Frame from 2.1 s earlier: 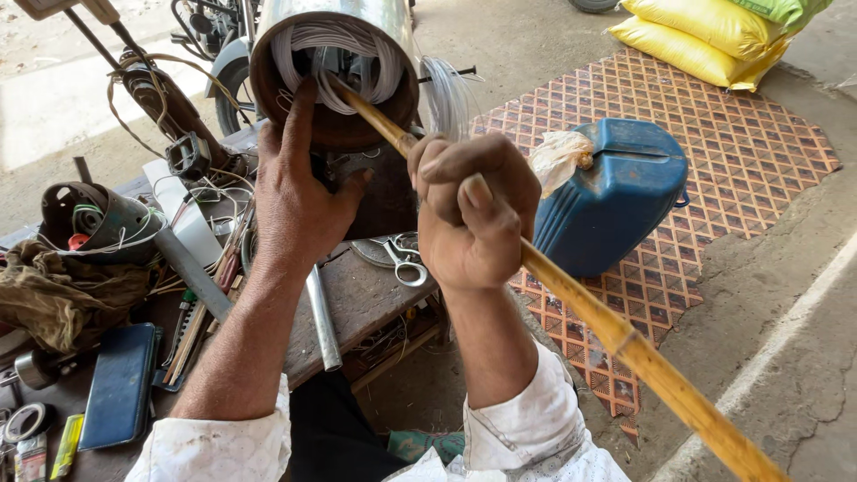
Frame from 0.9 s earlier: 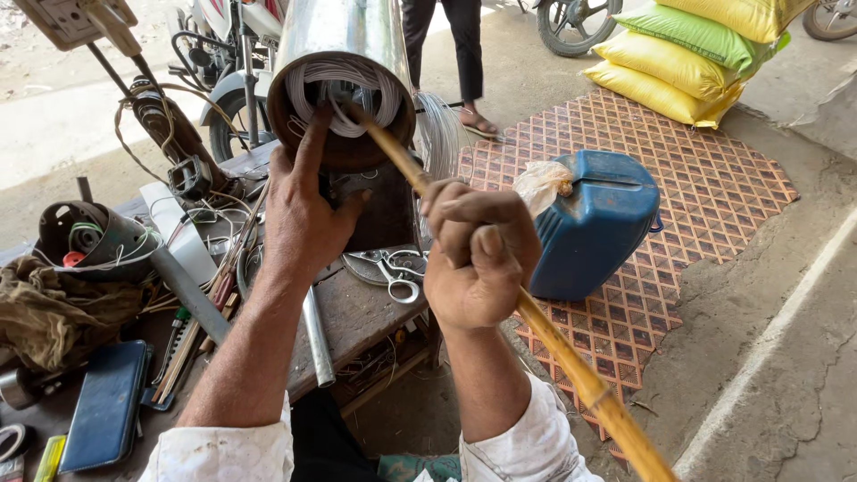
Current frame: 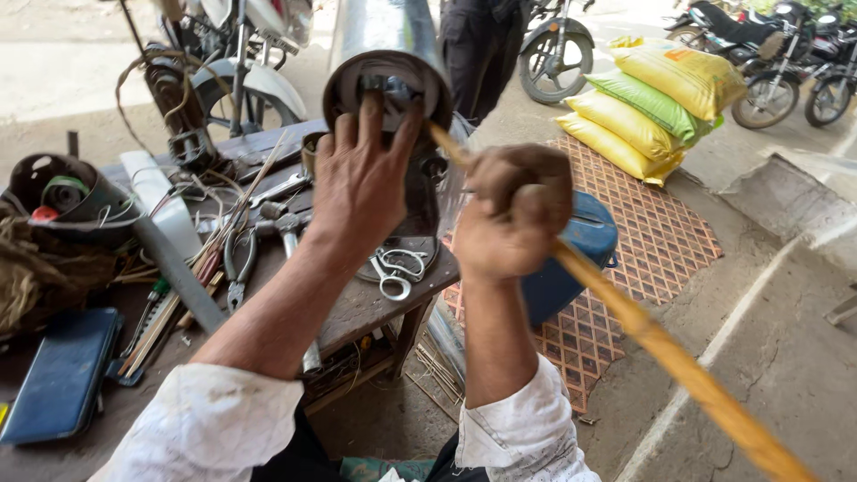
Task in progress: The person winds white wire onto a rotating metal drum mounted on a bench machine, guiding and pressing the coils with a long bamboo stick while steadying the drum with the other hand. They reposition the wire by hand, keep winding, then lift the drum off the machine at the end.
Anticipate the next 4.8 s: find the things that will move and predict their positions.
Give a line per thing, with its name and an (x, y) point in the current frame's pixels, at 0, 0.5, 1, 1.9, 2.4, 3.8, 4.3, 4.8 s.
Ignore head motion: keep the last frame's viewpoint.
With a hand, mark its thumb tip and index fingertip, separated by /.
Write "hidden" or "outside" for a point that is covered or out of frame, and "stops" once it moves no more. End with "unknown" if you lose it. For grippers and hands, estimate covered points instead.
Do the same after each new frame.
long bamboo stick: (589, 278) (561, 228) (514, 204) (516, 265) (556, 183) (546, 213) (565, 224) (551, 202)
left hand: (374, 179)/(410, 104) (374, 182)/(398, 120) (390, 168)/(404, 117) (391, 189)/(386, 151) (379, 192)/(392, 156) (390, 194)/(394, 108) (388, 178)/(394, 131) (390, 171)/(384, 127)
right hand: (539, 193)/(512, 162) (542, 155)/(493, 137) (454, 75)/(419, 94) (507, 187)/(471, 182) (495, 85)/(451, 108) (712, 291)/(647, 251) (536, 160)/(504, 148) (502, 90)/(453, 107)

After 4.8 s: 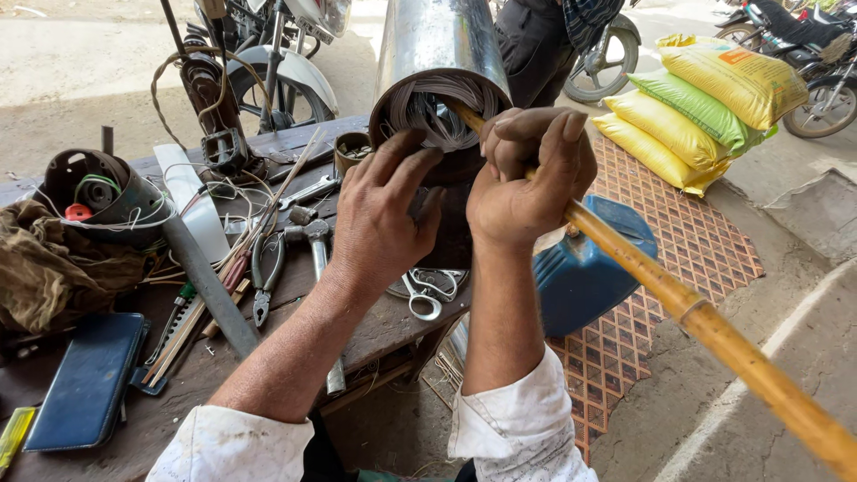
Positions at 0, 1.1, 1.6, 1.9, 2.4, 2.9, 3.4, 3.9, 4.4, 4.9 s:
long bamboo stick: (629, 254) (606, 291) (607, 284) (608, 277) (608, 311) (696, 240) (656, 192) (688, 206) (701, 332) (652, 363)
left hand: (436, 194)/(434, 147) (420, 211)/(440, 125) (433, 209)/(437, 131) (434, 214)/(437, 131) (431, 203)/(441, 143) (424, 138)/(337, 61) (410, 120)/(389, 86) (401, 123)/(389, 87) (410, 118)/(363, 65) (432, 123)/(368, 79)
right hand: (583, 122)/(518, 135) (578, 172)/(545, 177) (568, 159)/(532, 159) (571, 147)/(528, 157) (608, 212)/(555, 230) (700, 158)/(619, 159) (706, 147)/(623, 167) (675, 151)/(609, 164) (676, 221)/(618, 199) (717, 373)/(700, 286)

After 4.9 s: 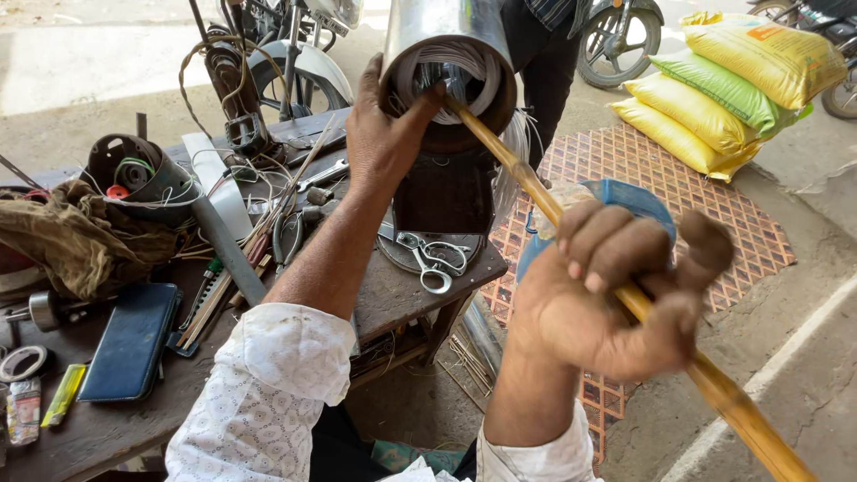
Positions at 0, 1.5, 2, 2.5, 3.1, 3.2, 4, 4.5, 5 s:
long bamboo stick: (632, 297) (593, 263) (613, 290) (589, 279) (547, 250) (557, 242) (627, 294) (596, 322) (588, 311)
metal drum with white wire coils: (446, 54) (438, 74) (435, 70) (431, 72) (432, 84) (433, 82) (431, 68) (434, 58) (431, 66)
left hand: (438, 98)/(378, 59) (419, 102)/(393, 65) (413, 90)/(382, 61) (407, 102)/(387, 63) (421, 99)/(388, 53) (417, 101)/(387, 52) (401, 110)/(379, 59) (405, 78)/(388, 64) (403, 92)/(390, 76)
right hand: (690, 300)/(677, 224) (607, 200)/(547, 174) (644, 258)/(564, 221) (595, 214)/(542, 183) (557, 131)/(499, 116) (555, 115)/(500, 101) (659, 241)/(581, 219) (623, 269)/(551, 232) (618, 271)/(543, 226)

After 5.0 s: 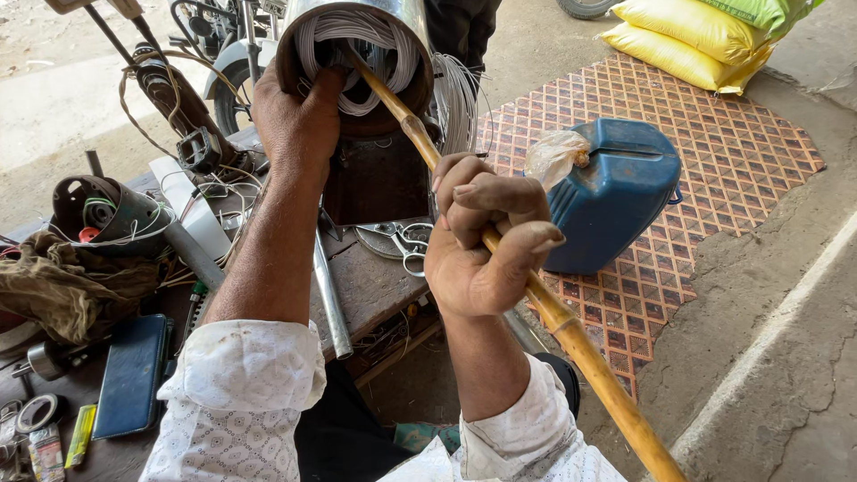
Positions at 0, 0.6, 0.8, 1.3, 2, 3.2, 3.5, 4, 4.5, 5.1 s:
long bamboo stick: (533, 287) (553, 243) (542, 276) (514, 259) (512, 247) (537, 257) (551, 290) (545, 293) (550, 284) (540, 249)
left hand: (335, 75)/(320, 60) (339, 71)/(317, 57) (337, 72)/(318, 64) (332, 73)/(316, 55) (330, 75)/(310, 43) (339, 67)/(316, 46) (331, 73)/(312, 51) (325, 75)/(313, 62) stops
right hand: (559, 238)/(472, 201) (552, 137)/(479, 149) (527, 165)/(466, 168) (577, 262)/(486, 221) (585, 260)/(493, 217) (523, 150)/(453, 153) (578, 225)/(491, 199) (577, 245)/(481, 215) (586, 231)/(494, 207) (612, 228)/(515, 216)

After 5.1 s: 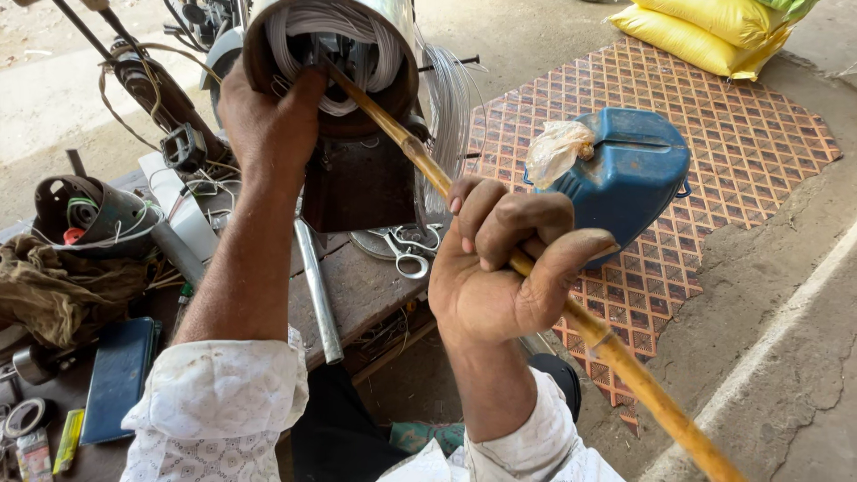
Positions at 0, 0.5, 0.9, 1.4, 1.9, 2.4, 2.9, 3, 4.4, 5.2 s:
long bamboo stick: (529, 268) (594, 228) (582, 127) (672, 233) (596, 265) (512, 266) (571, 281) (581, 293) (580, 282) (586, 295)
metal drum with white wire coils: (331, 40) (323, 34) (323, 38) (326, 21) (331, 29) (339, 47) (346, 38) (348, 43) (338, 41) (343, 26)
left hand: (317, 73)/(298, 59) (306, 74)/(299, 64) (300, 78)/(295, 69) (302, 69)/(296, 55) (313, 67)/(291, 50) (318, 66)/(292, 48) (323, 52)/(291, 36) (323, 54)/(294, 41) (315, 60)/(293, 37) (323, 68)/(300, 58)
right hand: (608, 246)/(501, 231) (687, 250)/(573, 209) (753, 173)/(633, 116) (710, 189)/(579, 174) (646, 220)/(521, 206) (555, 197)/(455, 192) (564, 151)/(475, 165) (582, 187)/(488, 188) (597, 197)/(499, 204) (558, 214)/(462, 210)

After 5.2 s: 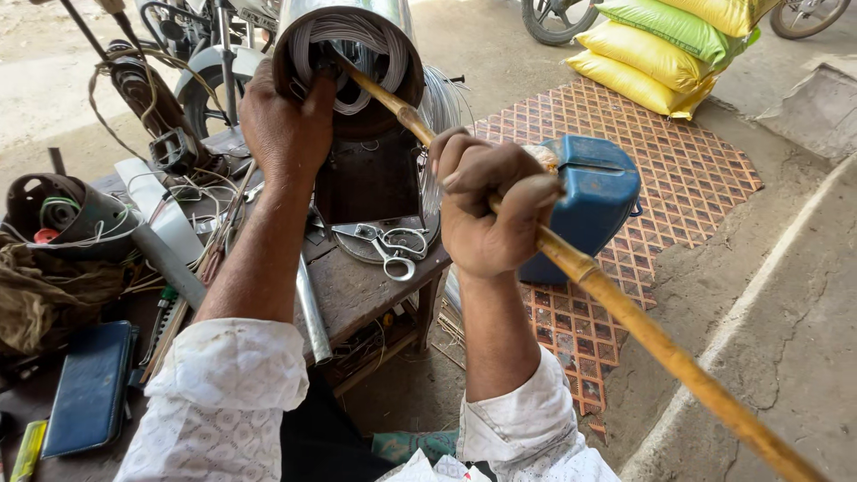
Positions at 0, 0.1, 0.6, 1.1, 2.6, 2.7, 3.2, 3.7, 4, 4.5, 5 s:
long bamboo stick: (573, 262) (571, 249) (557, 267) (503, 252) (597, 303) (619, 311) (599, 254) (549, 213) (558, 185) (573, 214) (568, 168)
left hand: (326, 78)/(303, 69) (326, 80)/(299, 74) (331, 75)/(305, 68) (329, 79)/(303, 74) (344, 81)/(251, 33) (375, 115)/(348, 77) (333, 109)/(280, 4) (309, 77)/outside (299, 76)/outside (375, 152)/(352, 115) (371, 155)/(340, 115)
right hand: (550, 193)/(465, 196) (539, 166)/(462, 179) (532, 156)/(450, 164) (506, 182)/(424, 172) (598, 227)/(499, 226) (706, 305)/(574, 276) outside/(702, 345) (754, 330)/(607, 236) (549, 122)/(477, 111) (515, 101)/(452, 112) (457, 53)/(404, 63)

